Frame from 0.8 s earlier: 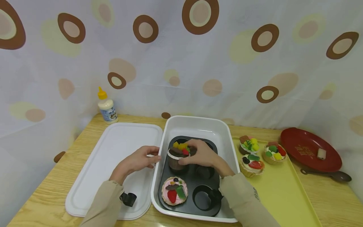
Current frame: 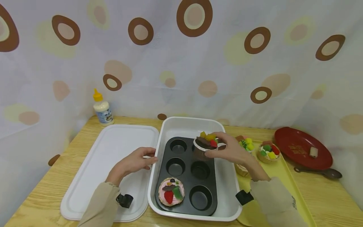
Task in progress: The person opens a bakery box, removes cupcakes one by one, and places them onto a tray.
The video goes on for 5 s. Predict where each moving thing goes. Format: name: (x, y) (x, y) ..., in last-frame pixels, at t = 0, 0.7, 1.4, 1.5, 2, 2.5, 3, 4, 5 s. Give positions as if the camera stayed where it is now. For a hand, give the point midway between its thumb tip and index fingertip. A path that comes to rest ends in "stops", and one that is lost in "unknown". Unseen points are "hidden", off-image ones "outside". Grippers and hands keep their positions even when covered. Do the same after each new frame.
chocolate cupcake with fruit topping: (205, 146) (242, 158) (274, 167) (276, 170) (274, 175) stops
right hand: (209, 144) (245, 155) (275, 163) (278, 166) (275, 172) (275, 172) (272, 159) (191, 154) (174, 180)

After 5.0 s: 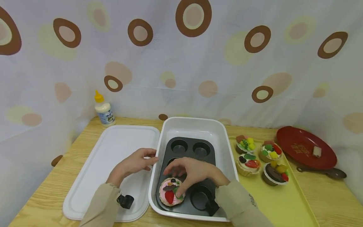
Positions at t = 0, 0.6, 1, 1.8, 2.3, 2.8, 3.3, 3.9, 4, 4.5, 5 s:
pink frosted cupcake: (172, 192) (172, 192) (171, 192) (170, 192) (171, 192) (168, 181) (171, 166) (209, 157) (218, 156) (249, 169) (263, 190)
right hand: (175, 180) (177, 189) (176, 190) (175, 189) (176, 189) (173, 177) (176, 161) (212, 153) (220, 153) (248, 165) (262, 183)

